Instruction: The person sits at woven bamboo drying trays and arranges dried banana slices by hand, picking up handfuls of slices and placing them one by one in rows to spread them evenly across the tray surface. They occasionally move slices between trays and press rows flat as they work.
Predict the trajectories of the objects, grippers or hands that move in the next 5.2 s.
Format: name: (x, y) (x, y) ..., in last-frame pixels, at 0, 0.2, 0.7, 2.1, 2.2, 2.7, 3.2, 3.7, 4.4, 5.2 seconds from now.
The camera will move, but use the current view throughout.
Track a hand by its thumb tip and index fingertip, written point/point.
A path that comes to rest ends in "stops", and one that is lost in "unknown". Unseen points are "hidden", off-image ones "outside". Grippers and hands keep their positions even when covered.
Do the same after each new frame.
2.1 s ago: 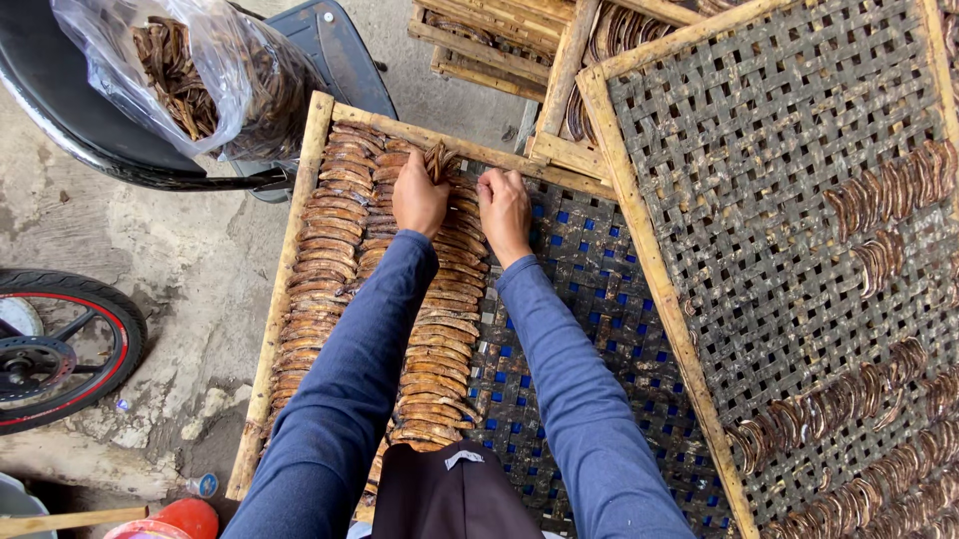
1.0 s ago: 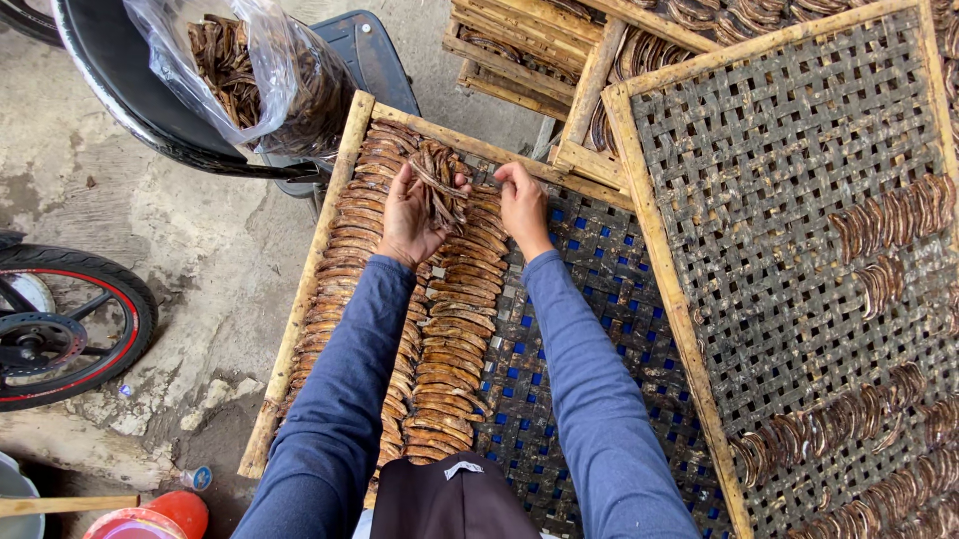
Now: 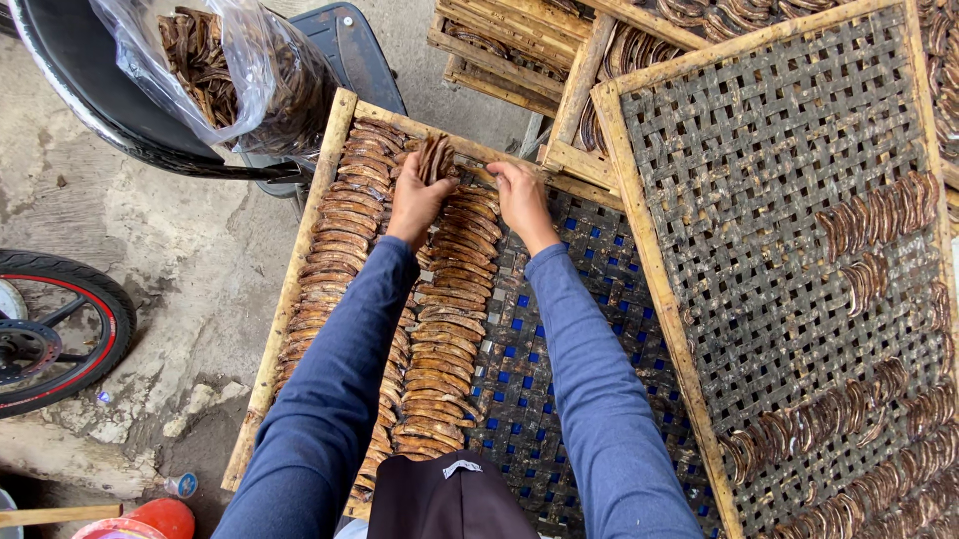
bunch of dried banana slices: (435, 159) (432, 144) (457, 160) (433, 167) (428, 163) (435, 143) (460, 150) (439, 147) (438, 141) (416, 154)
curved dried banana slice: hidden hidden hidden (488, 183) (515, 196) (466, 170) (479, 176) hidden hidden hidden
left hand: (453, 180)/(441, 152) (451, 166)/(438, 141) (460, 182)/(444, 152) (441, 158)/(437, 156) (438, 156)/(432, 153) (463, 170)/(442, 149) (463, 176)/(444, 151) (452, 152)/(447, 146) (458, 152)/(443, 126) (443, 177)/(423, 151)
right hand: (499, 175)/(492, 164) (491, 171)/(484, 166) (504, 185)/(497, 181) (524, 166)/(525, 158) (524, 164)/(526, 151) (470, 177)/(466, 166) (504, 176)/(496, 171) (482, 170)/(487, 153) (475, 166)/(471, 157) (460, 209)/(460, 202)

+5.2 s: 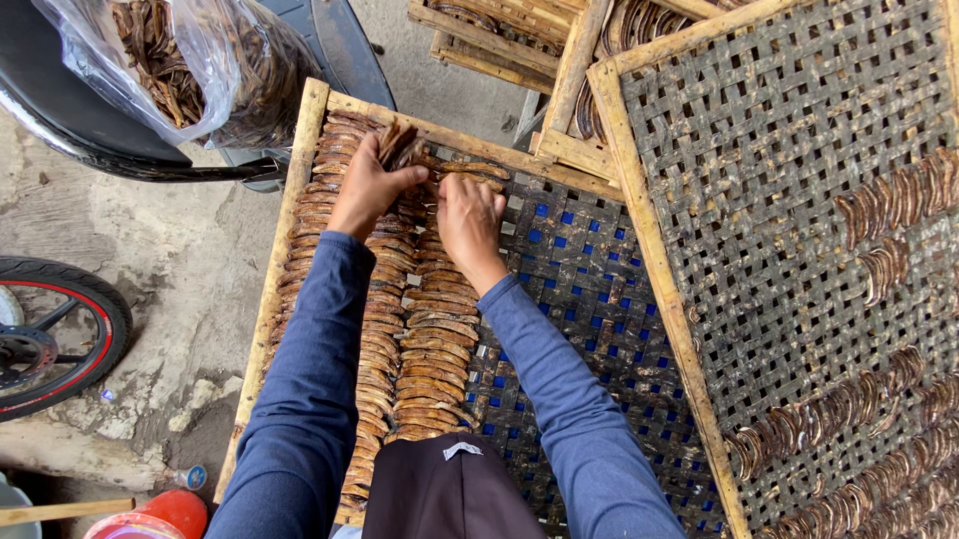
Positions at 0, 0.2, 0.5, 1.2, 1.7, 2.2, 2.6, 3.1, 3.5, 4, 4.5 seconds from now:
bunch of dried banana slices: (397, 147) (403, 157) (418, 137) (439, 132) (407, 245) (461, 421) (455, 467) (426, 493) (458, 485) (452, 486) (454, 506)
left hand: (427, 171)/(405, 143) (423, 185)/(408, 155) (436, 158)/(418, 135) (442, 153)/(425, 134) (403, 231)/(419, 227) (455, 425)/(464, 411) (464, 474)/(465, 450) (442, 509)/(421, 494) (456, 498)/(446, 481) (450, 504)/(443, 482) (456, 489)/(467, 492)
right hand: (449, 202)/(448, 195) (447, 205)/(448, 194) (479, 157)/(479, 153) (499, 167)/(495, 152) (493, 321)/(491, 314) (465, 427)/(475, 419) (490, 463)/(493, 456) (472, 501)/(476, 494) (482, 513)/(481, 507) (483, 514)/(483, 510) (476, 502)/(484, 487)

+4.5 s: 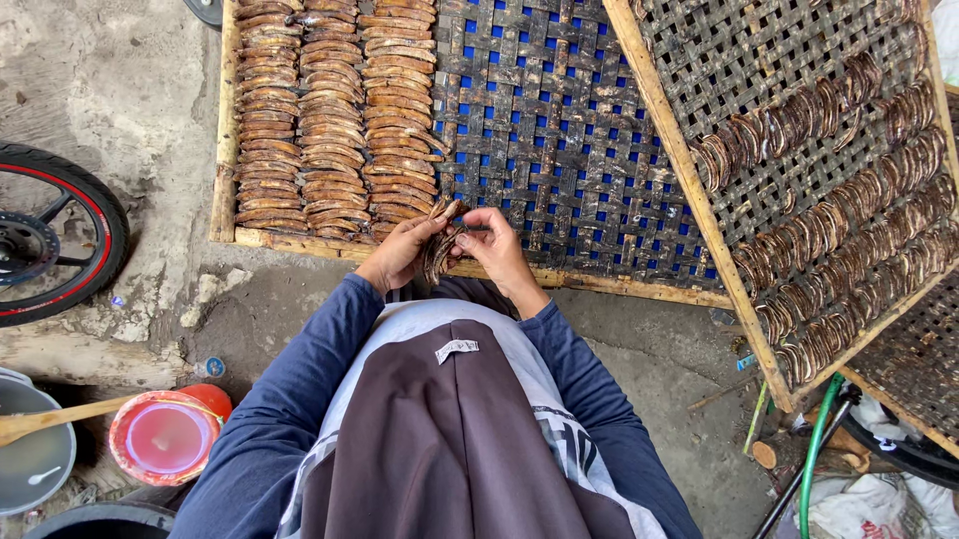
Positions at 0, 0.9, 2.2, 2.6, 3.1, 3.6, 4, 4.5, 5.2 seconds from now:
bunch of dried banana slices: (441, 240) (441, 210) (437, 215) (423, 207) (437, 206) (443, 217) (445, 228) (436, 227) (411, 189)
curved dried banana slice: hidden hidden hidden (467, 208) (469, 196) (461, 228) (465, 232) hidden hidden
left hand: (439, 218)/(451, 228) (454, 225)/(454, 205) (438, 213)/(445, 215) (423, 203)/(428, 202) (447, 212)/(453, 205) (443, 232)/(432, 221) (441, 237)/(442, 219) (441, 206)/(456, 221) (431, 192)/(429, 192)
right hand: (461, 237)/(467, 222) (485, 224)/(489, 206) (480, 221)/(479, 214) (485, 210)/(491, 204) (485, 206)/(488, 190) (480, 229)/(479, 226) (491, 235)/(486, 232) (464, 216)/(465, 197) (497, 198)/(500, 187)

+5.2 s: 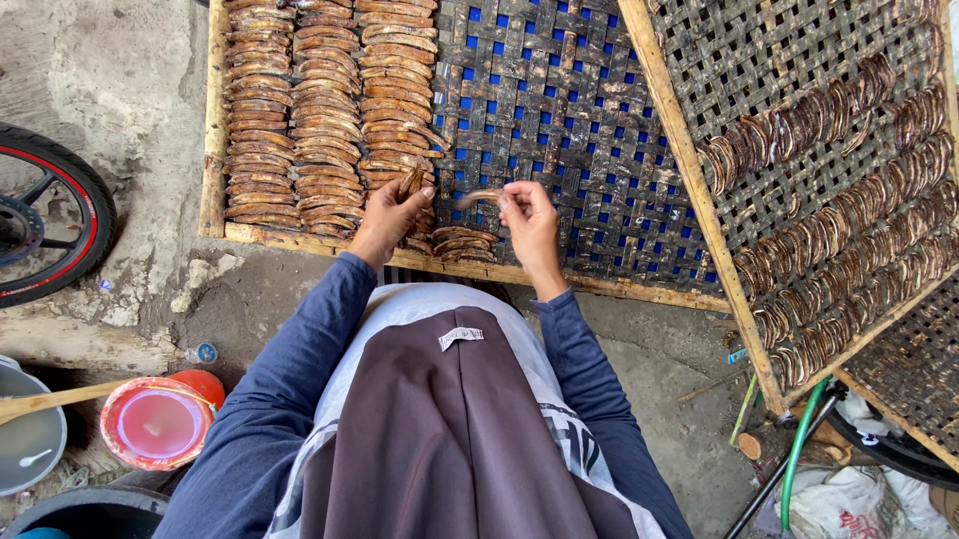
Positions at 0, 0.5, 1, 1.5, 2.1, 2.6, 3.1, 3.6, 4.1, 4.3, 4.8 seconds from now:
bunch of dried banana slices: (411, 187) (438, 193) (450, 201) (444, 200) (447, 208) (438, 216) (425, 196) (420, 185) (423, 193) (436, 194) (442, 203)
curved dried banana slice: (479, 196) (477, 198) (533, 181) (544, 173) (544, 173) (544, 173) (544, 168) (533, 166) (468, 197) (467, 199) (466, 213)
left hand: (431, 190)/(429, 190) (449, 203)/(452, 202) (459, 218)/(453, 216) (452, 217)/(437, 210) (447, 222)/(436, 211) (440, 231)/(428, 212) (436, 209)/(425, 196) (434, 200)/(428, 187) (443, 213)/(436, 196) (454, 221)/(446, 195) (444, 218)/(433, 204)
right hand: (500, 198)/(503, 187) (502, 203)/(499, 194) (536, 190)/(535, 179) (480, 231)/(481, 220) (490, 220)/(488, 215) (488, 228)/(481, 222) (523, 181)/(523, 175) (516, 189)/(516, 182) (483, 191)/(489, 186) (482, 196)/(489, 192) (487, 213)/(489, 208)

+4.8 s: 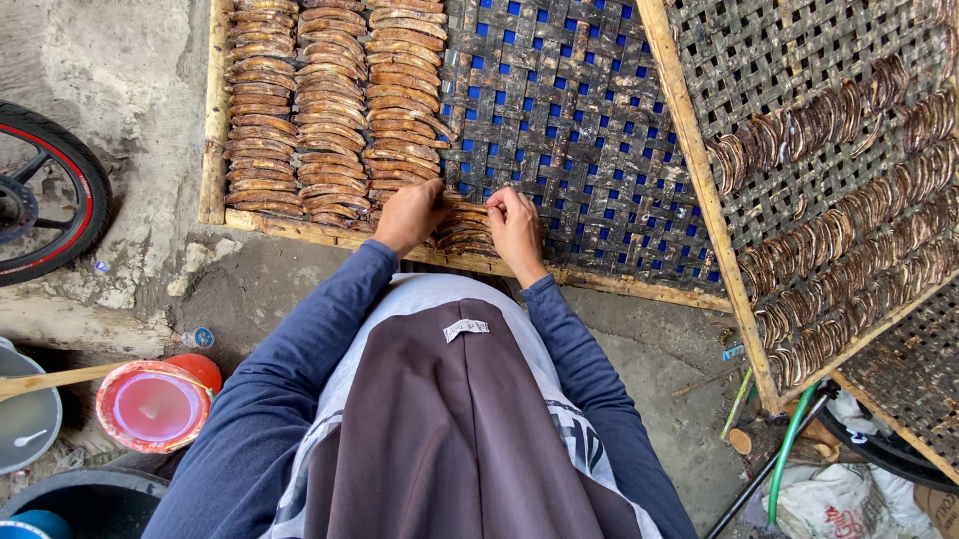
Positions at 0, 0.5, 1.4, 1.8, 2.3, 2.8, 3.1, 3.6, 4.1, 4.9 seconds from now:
bunch of dried banana slices: (447, 196) (439, 187) (422, 165) (449, 186) (448, 181) (442, 190) (434, 162) (444, 176) (433, 161) (443, 152)
left hand: (448, 211)/(437, 196) (453, 197)/(443, 199) (438, 189)/(421, 173) (448, 201)/(440, 178) (445, 202)/(436, 175) (444, 178)/(448, 185) (446, 193)/(435, 172) (449, 192)/(444, 177) (428, 167)/(434, 169) (456, 175)/(447, 161)
right hand: (492, 207)/(494, 202) (502, 203)/(503, 195) (481, 188)/(478, 181) (490, 199)/(486, 195) (511, 197)/(507, 192) (470, 178)/(469, 173) (475, 174)/(477, 167) (494, 190)/(495, 185) (499, 176)/(499, 171) (474, 171)/(468, 159)

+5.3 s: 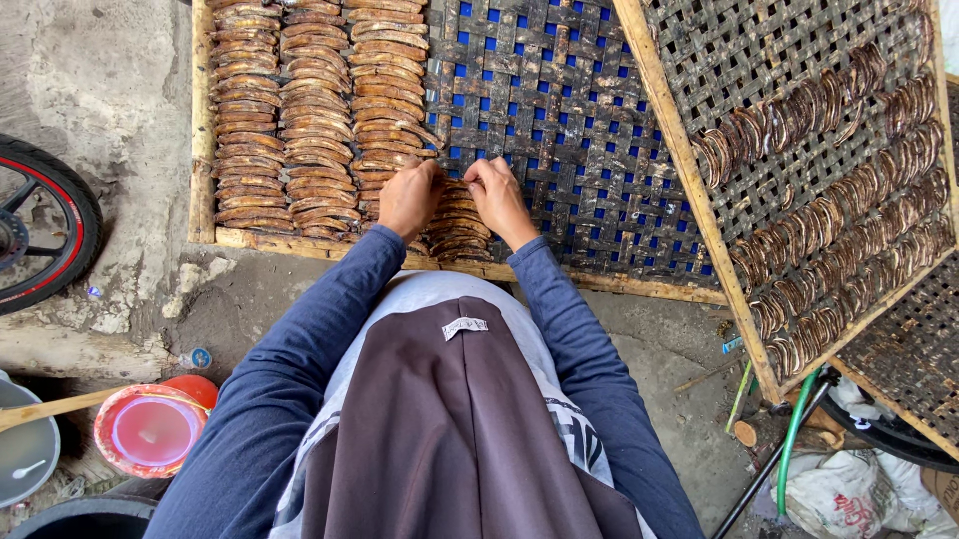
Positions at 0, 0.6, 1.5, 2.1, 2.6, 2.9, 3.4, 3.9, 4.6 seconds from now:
left hand: (439, 186)/(435, 177) (431, 157)/(445, 173) (431, 184)/(431, 180) (436, 207)/(441, 196) (530, 193)/(536, 160) (528, 196)/(527, 153) (523, 191)/(518, 145) (518, 195)/(514, 159) (513, 187)/(512, 159)
right hand: (470, 182)/(470, 174) (467, 177)/(469, 162) (488, 184)/(483, 181) (561, 236)/(572, 228) (728, 87)/(746, 74) outside outside outside outside

